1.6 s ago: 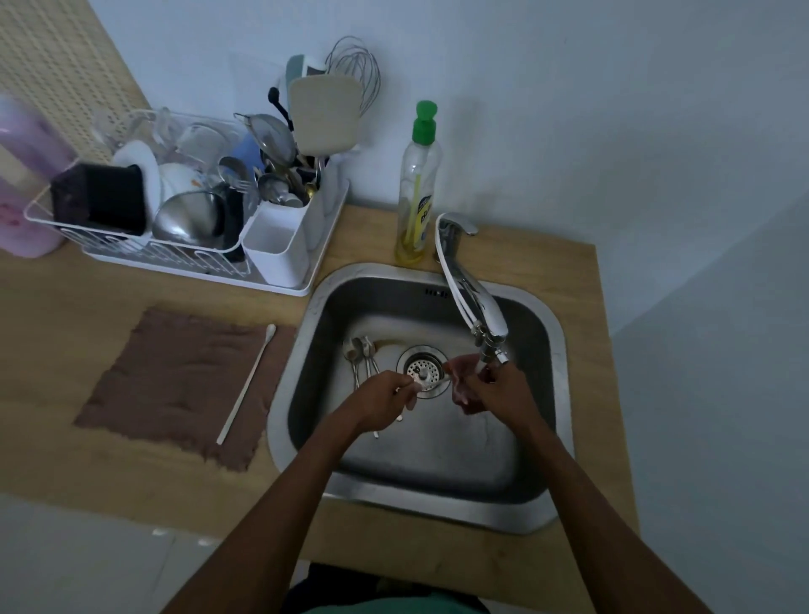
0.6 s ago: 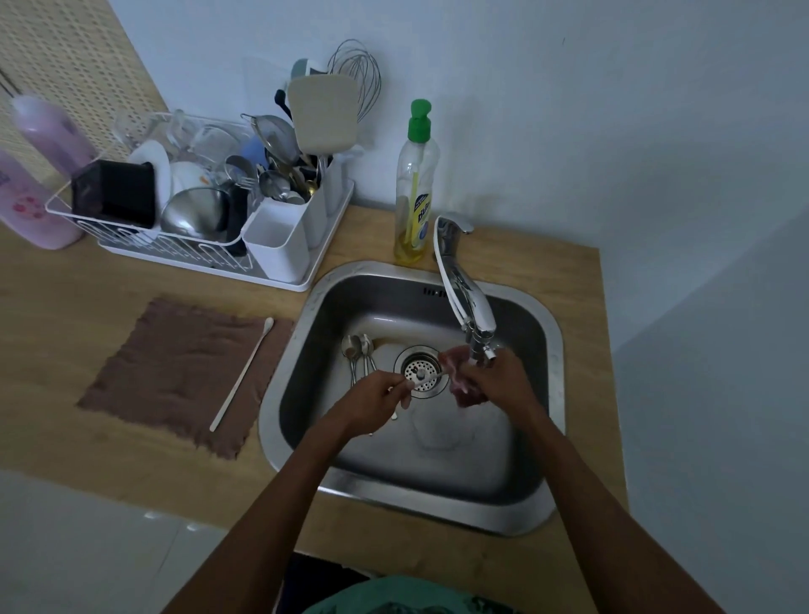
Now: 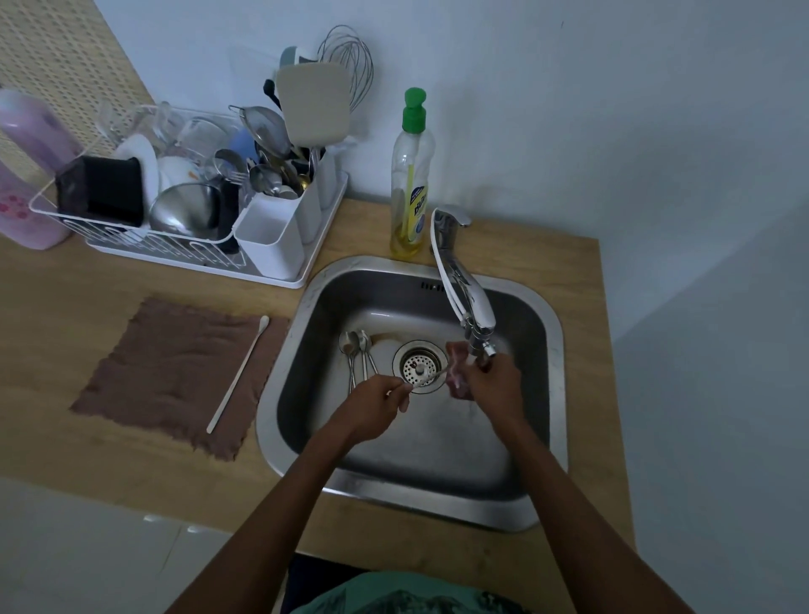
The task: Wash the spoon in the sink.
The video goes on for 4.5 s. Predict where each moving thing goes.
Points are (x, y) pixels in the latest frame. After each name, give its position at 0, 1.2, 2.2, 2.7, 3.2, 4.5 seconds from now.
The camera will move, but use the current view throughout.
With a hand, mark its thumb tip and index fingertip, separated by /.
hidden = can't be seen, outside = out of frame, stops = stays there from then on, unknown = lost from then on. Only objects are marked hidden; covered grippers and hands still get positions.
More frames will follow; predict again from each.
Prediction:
dark red scouring pad: (459, 370) (451, 373) (452, 368) (451, 365) (452, 384) (470, 369)
long thin stirring spoon: (429, 379) (428, 400) (435, 398) (433, 399) (468, 443) (423, 365)
left hand: (409, 381)/(403, 409) (413, 409)/(416, 432) (421, 409)/(424, 436) (417, 414)/(425, 442) (408, 377)/(411, 379) (376, 367)/(370, 377)
right hand: (459, 363)/(457, 366) (453, 364)/(445, 369) (452, 358)/(449, 360) (447, 348)/(451, 358) (459, 377)/(448, 369) (480, 365)/(467, 360)

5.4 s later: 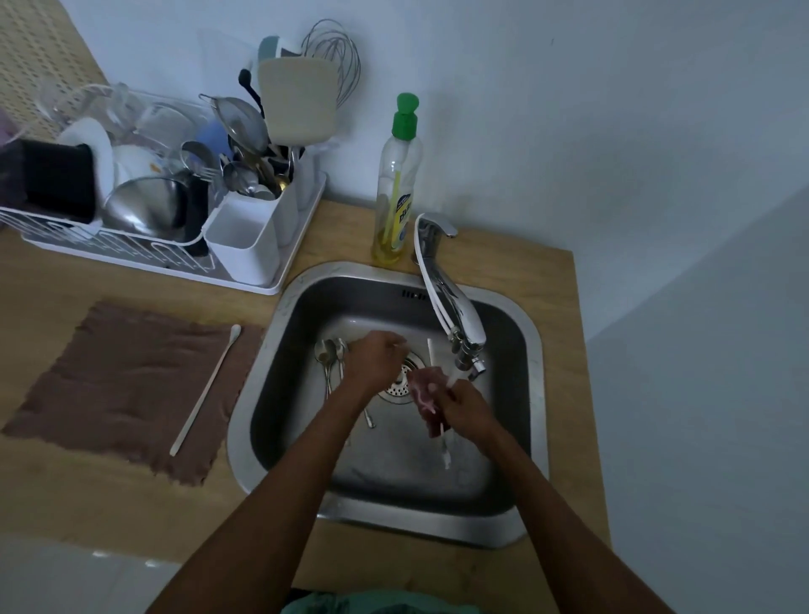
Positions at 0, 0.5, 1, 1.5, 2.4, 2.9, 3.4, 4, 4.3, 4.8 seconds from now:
dark red scouring pad: (429, 396) (445, 406) (446, 397) (447, 388) (512, 377) (446, 386) (441, 385) (432, 409) (437, 374) (439, 385)
long thin stirring spoon: (439, 405) (409, 356) (405, 369) (402, 381) (472, 385) (411, 388) (401, 392) (385, 406) (397, 395) (399, 396)
left hand: (409, 345)/(408, 352) (387, 325)/(384, 327) (364, 359)/(363, 353) (359, 389)/(364, 386) (447, 392)/(447, 404) (381, 392)/(383, 404) (374, 398)/(379, 414) (361, 402)/(368, 421) (373, 395)/(381, 413) (372, 401)/(380, 412)
right hand: (431, 385)/(426, 402) (447, 395)/(434, 400) (453, 382)/(435, 381) (452, 393)/(445, 372) (516, 369)/(509, 367) (449, 382)/(439, 378) (451, 380)/(437, 385) (435, 398)/(416, 398) (446, 375)/(440, 382) (439, 374)/(439, 380)

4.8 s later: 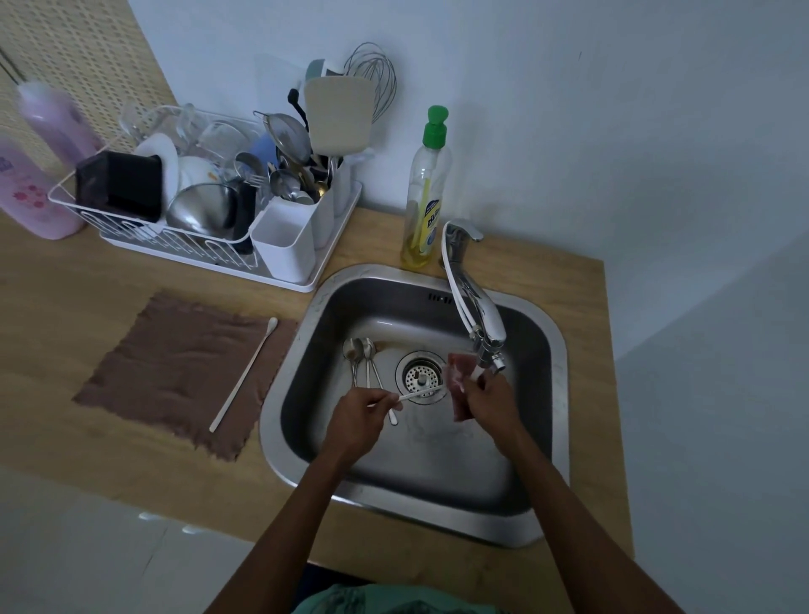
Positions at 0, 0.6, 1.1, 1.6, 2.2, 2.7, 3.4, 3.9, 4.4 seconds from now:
dark red scouring pad: (460, 385) (463, 391) (459, 401) (480, 401) (454, 399) (454, 404) (452, 404) (453, 403) (435, 384)
long thin stirring spoon: (421, 394) (422, 401) (414, 409) (346, 381) (215, 358) (206, 369) stops
metal spoon with oval bowl: (353, 389) (353, 389) (353, 389) (353, 389) (353, 389) (353, 389) (355, 396) (367, 396) (406, 392)
left hand: (394, 395)/(401, 406) (398, 406)/(405, 419) (393, 413)/(400, 423) (313, 405)/(326, 415) (180, 382)/(172, 399) (357, 374)/(348, 378) (363, 394)/(357, 397) (371, 391)/(366, 392) (398, 401)/(392, 415)
right hand: (460, 374)/(461, 381) (459, 378)/(458, 382) (455, 395)/(454, 397) (474, 389)/(477, 390) (467, 387)/(458, 375) (463, 399)/(452, 379) (458, 399)/(452, 381) (465, 397)/(458, 383) (446, 384)/(443, 365)

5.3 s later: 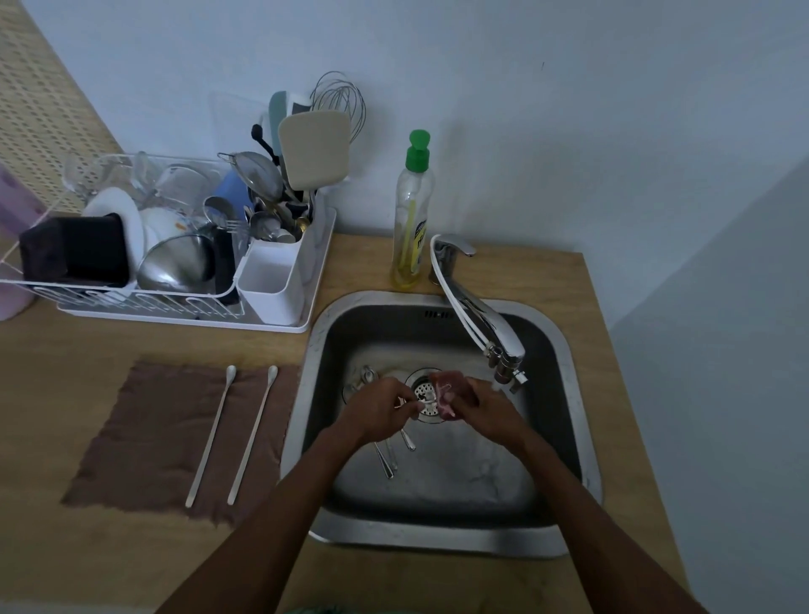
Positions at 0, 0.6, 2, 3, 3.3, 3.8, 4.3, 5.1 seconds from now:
dark red scouring pad: (449, 392) (487, 387) (476, 401) (475, 399) (473, 403) (476, 407) (479, 407) (489, 410)
metal spoon with oval bowl: (421, 403) (462, 404) (452, 403) (454, 405) (446, 405) (448, 402) stops
left hand: (423, 400)/(417, 414) (454, 402)/(450, 414) (449, 400)/(444, 403) (449, 401)/(446, 406) (445, 405)/(444, 408) (445, 400)/(442, 404) (448, 405)/(445, 412) (439, 402)/(437, 404)
right hand: (447, 391)/(448, 394) (495, 387)/(482, 393) (472, 398)/(464, 400) (477, 394)/(476, 412) (475, 400)/(472, 402) (478, 402)/(470, 403) (481, 400)/(476, 400) (497, 390)/(481, 401)

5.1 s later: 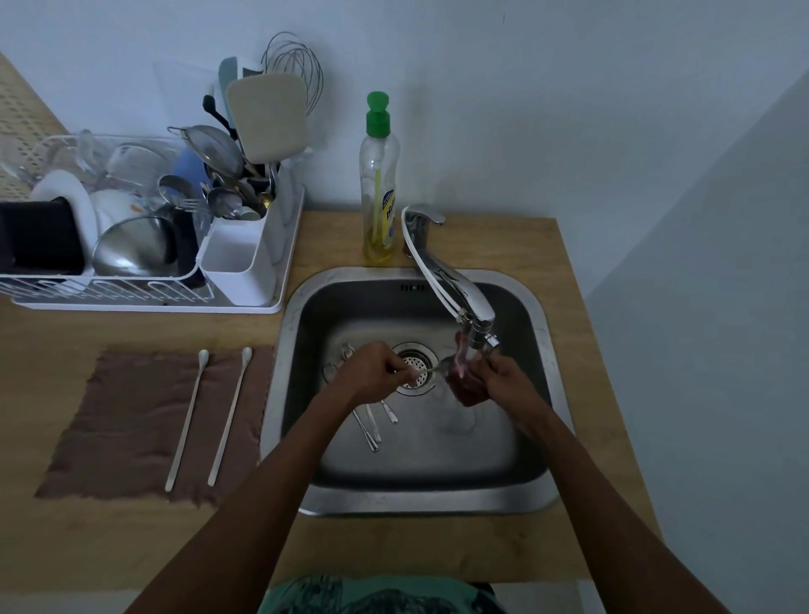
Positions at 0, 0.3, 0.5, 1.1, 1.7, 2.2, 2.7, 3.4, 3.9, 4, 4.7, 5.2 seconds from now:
dark red scouring pad: (465, 377) (462, 373) (461, 374) (462, 360) (464, 361) (454, 363) (460, 368) (455, 373) (460, 376) (452, 372) (462, 379) (470, 389)
metal spoon with oval bowl: (427, 370) (432, 372) (432, 370) (435, 364) (440, 364) (447, 383) (454, 398) (450, 394) (446, 396) (442, 396) (475, 420) (439, 345)
left hand: (416, 372)/(414, 375) (429, 372)/(426, 379) (426, 372)/(421, 378) (433, 368)/(428, 373) (430, 366)/(430, 375) (441, 393)/(444, 421) (444, 409)/(453, 435) (438, 405)/(444, 435) (435, 405)/(442, 440) (436, 407)/(443, 440) (420, 377)/(425, 385) (415, 313)/(414, 321)
right hand: (472, 357)/(458, 369) (471, 359)/(459, 367) (461, 366)/(452, 364) (463, 354)/(460, 352) (466, 347)/(456, 345) (461, 350)/(448, 344) (458, 361)/(450, 351) (450, 358)/(446, 358) (453, 363)/(455, 356) (449, 363)/(449, 358) (464, 366)/(451, 372) (467, 370)/(457, 384)

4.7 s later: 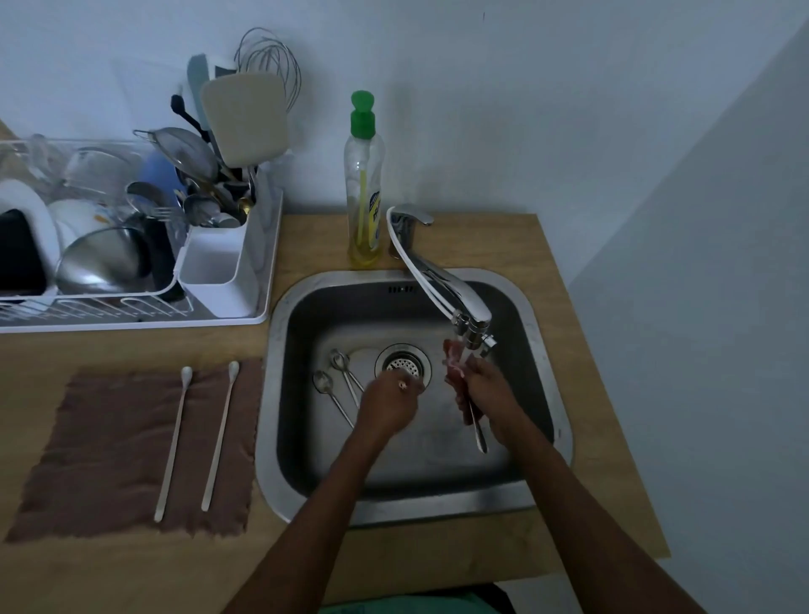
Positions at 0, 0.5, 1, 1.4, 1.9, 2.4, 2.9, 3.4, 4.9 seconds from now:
dark red scouring pad: (459, 380) (467, 389) (460, 370) (444, 367) (449, 373) (446, 372) (444, 376) (446, 370) (521, 395)
metal spoon with oval bowl: (474, 420) (433, 347) (406, 347) (415, 375) (425, 383) (422, 389) (428, 390) (449, 395) (493, 377)
left hand: (417, 380)/(421, 388) (407, 316)/(406, 324) (360, 331)/(365, 337) (380, 387)/(386, 403) (401, 393)/(404, 418) (406, 398)/(407, 433) (413, 401)/(418, 427) (404, 359)/(405, 370) (468, 358)/(472, 357)
right hand: (460, 366)/(447, 373) (464, 370)/(455, 385) (465, 366)/(458, 374) (448, 345)/(440, 343) (456, 355)/(447, 345) (450, 354)/(443, 345) (445, 358)/(438, 357) (448, 368)/(440, 376) (522, 387)/(525, 408)

